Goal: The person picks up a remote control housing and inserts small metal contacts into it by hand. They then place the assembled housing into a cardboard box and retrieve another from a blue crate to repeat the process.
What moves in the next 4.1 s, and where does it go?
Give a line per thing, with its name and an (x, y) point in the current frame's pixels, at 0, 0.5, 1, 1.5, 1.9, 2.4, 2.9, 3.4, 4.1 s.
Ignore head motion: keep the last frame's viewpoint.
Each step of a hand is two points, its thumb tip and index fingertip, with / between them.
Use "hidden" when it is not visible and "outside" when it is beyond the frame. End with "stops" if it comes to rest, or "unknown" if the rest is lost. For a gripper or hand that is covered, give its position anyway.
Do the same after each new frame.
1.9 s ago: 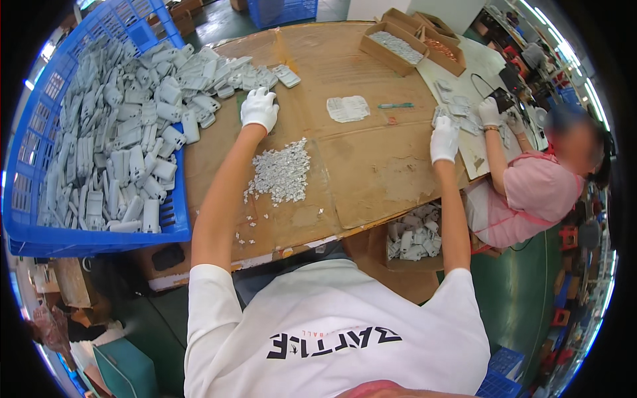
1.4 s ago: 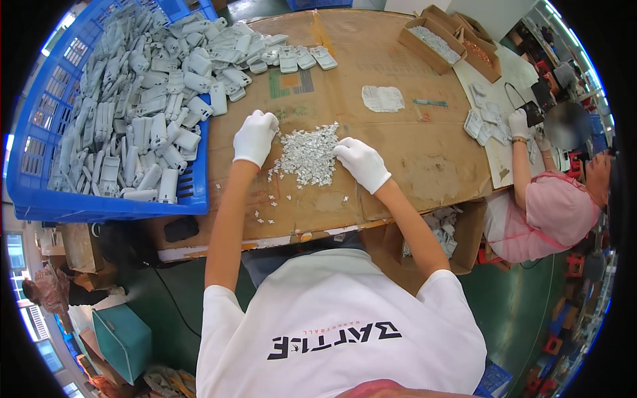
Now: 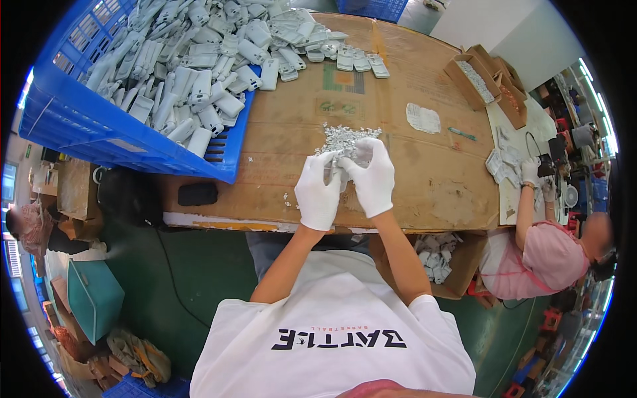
white remote housing: (337, 169) (337, 177) (345, 181) (346, 176) (349, 183) (354, 184) (356, 184) (376, 165) (488, 149)
left hand: (339, 170)/(334, 155) (332, 171)/(331, 162) (339, 182)/(342, 161) (341, 182)/(345, 160) (344, 189)/(349, 168) (346, 188)/(349, 166) (345, 188)/(348, 166) (364, 171)/(357, 154) (276, 83)/(274, 72)
right hand: (349, 158)/(354, 151) (343, 171)/(339, 157) (347, 175)/(344, 168) (346, 173)/(346, 170) (348, 180)/(349, 178) (356, 185)/(355, 165) (348, 183)/(349, 175) (366, 197)/(367, 183) (429, 153)/(435, 140)

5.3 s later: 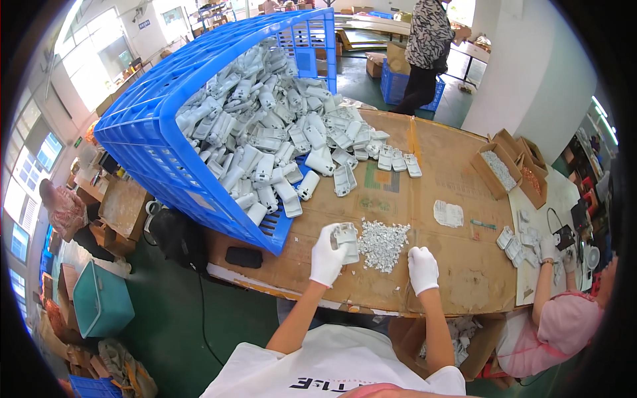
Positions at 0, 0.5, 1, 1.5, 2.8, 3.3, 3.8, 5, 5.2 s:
white remote housing: (346, 243) (370, 256) (375, 261) (377, 263) (378, 269) (382, 264) (383, 266) (506, 235) (506, 235)
white remote housing: (344, 180) (344, 180) (344, 180) (344, 180) (344, 180) (344, 180) (344, 180) (342, 194) (350, 216)
left hand: (345, 244)/(338, 225) (372, 254)/(366, 237) (373, 260)/(372, 246) (375, 261)/(375, 252) (377, 260)/(380, 254) (380, 263)/(381, 251) (383, 268)/(385, 254) (338, 196)/(337, 193) (342, 207)/(340, 207)
right hand: (412, 256)/(413, 257) (377, 251)/(380, 246) (381, 251)/(385, 242) (382, 256)/(378, 252) (383, 263)/(383, 262) (383, 260)/(377, 248) (386, 263)/(380, 255) (406, 239)/(407, 240) (408, 240)/(410, 242)

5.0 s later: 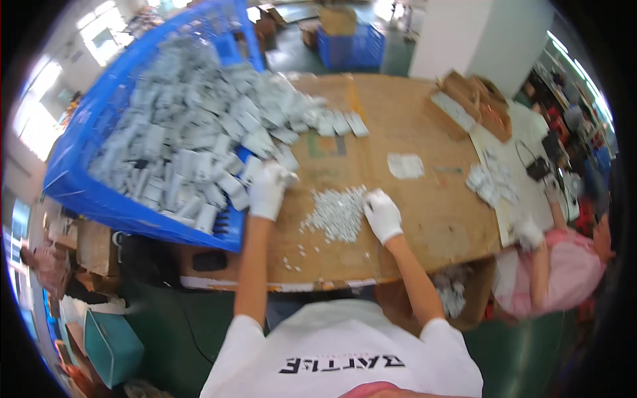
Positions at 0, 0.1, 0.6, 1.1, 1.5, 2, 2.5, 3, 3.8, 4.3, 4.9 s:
white remote housing: (283, 176) (297, 195) (312, 235) (314, 238) (322, 237) (314, 249) (317, 252) (330, 238) (340, 237) (342, 231) (449, 176)
left hand: (286, 176)/(283, 173) (291, 186)/(290, 187) (309, 218)/(311, 218) (310, 222)/(306, 226) (323, 228)/(317, 229) (313, 239)/(308, 233) (315, 242)/(309, 239) (328, 237)/(324, 223) (338, 238)/(335, 225) (343, 231)/(335, 216) (293, 165)/(285, 158)
right hand: (368, 204)/(370, 203) (371, 204)/(373, 206) (326, 222)/(324, 218) (317, 228)/(313, 222) (324, 224)/(325, 212) (318, 237)/(315, 222) (321, 240)/(315, 234) (333, 231)/(327, 223) (342, 228)/(337, 223) (348, 250)/(349, 239) (445, 174)/(448, 166)

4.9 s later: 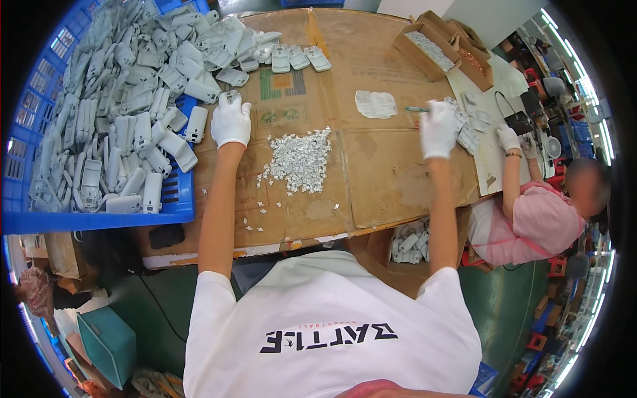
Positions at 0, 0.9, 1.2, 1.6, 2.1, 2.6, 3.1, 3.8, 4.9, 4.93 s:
white remote housing: (430, 116) (449, 106) (449, 106) (449, 106) (449, 106) (449, 106) (449, 106) (449, 106) hidden hidden
white remote housing: (230, 99) (285, 172) (302, 171) (298, 171) (308, 173) (306, 178) (299, 180) (306, 175) (453, 110) (453, 110)
white remote housing: (196, 124) (196, 124) (196, 124) (196, 124) (196, 124) (196, 124) (196, 124) (196, 124) (233, 138) (240, 149)
left hand: (247, 106)/(238, 99) (277, 173)/(274, 143) (295, 171)/(292, 145) (302, 171)/(295, 149) (303, 172)/(301, 155) (306, 178)/(301, 158) (298, 178)/(292, 163) (305, 174)/(298, 159) (237, 134)/(228, 136) (238, 135)/(229, 136)
right hand: (424, 114)/(428, 105) (331, 160)/(332, 160) (343, 134)/(345, 136) (308, 165)/(306, 160) (307, 163)/(307, 163) (309, 164)/(311, 166) (298, 168)/(297, 169) (310, 168)/(314, 160) (341, 154)/(338, 153) (342, 154)/(340, 152)

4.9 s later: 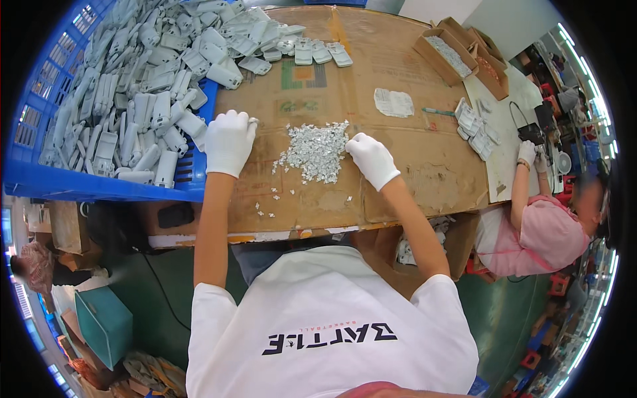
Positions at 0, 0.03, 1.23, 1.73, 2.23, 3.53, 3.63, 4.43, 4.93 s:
white remote housing: (249, 127) (255, 138) (308, 168) (309, 174) (307, 178) (302, 172) (303, 170) (324, 145) (380, 134)
left hand: (252, 124)/(243, 125) (254, 125)/(245, 126) (310, 156)/(312, 137) (312, 163)/(311, 142) (314, 168)/(312, 149) (312, 169)/(302, 149) (314, 167)/(303, 151) (324, 161)/(314, 148) (362, 151)/(358, 136)
right hand: (352, 151)/(350, 149) (353, 150)/(351, 148) (320, 152)/(317, 132) (322, 155)/(317, 146) (323, 158)/(317, 151) (316, 162)/(310, 152) (315, 156)/(311, 151) (325, 148)/(326, 148) (361, 140)/(363, 141)

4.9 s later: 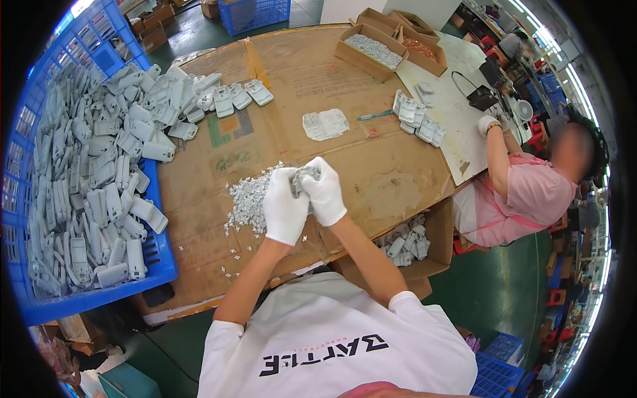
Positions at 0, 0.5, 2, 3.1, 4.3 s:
white remote housing: (304, 182) (396, 99) (375, 147) (375, 147) hidden
white remote housing: (223, 101) (221, 98) (243, 231) (249, 238) (311, 171)
left hand: (306, 187)/(297, 174) (228, 100)/(223, 100) (244, 219)/(237, 201) (253, 229)/(247, 211) (286, 172)/(278, 159)
right hand: (302, 175)/(304, 175) (404, 99)/(414, 88) (253, 206)/(255, 201) (259, 222)/(249, 213) (313, 194)/(317, 191)

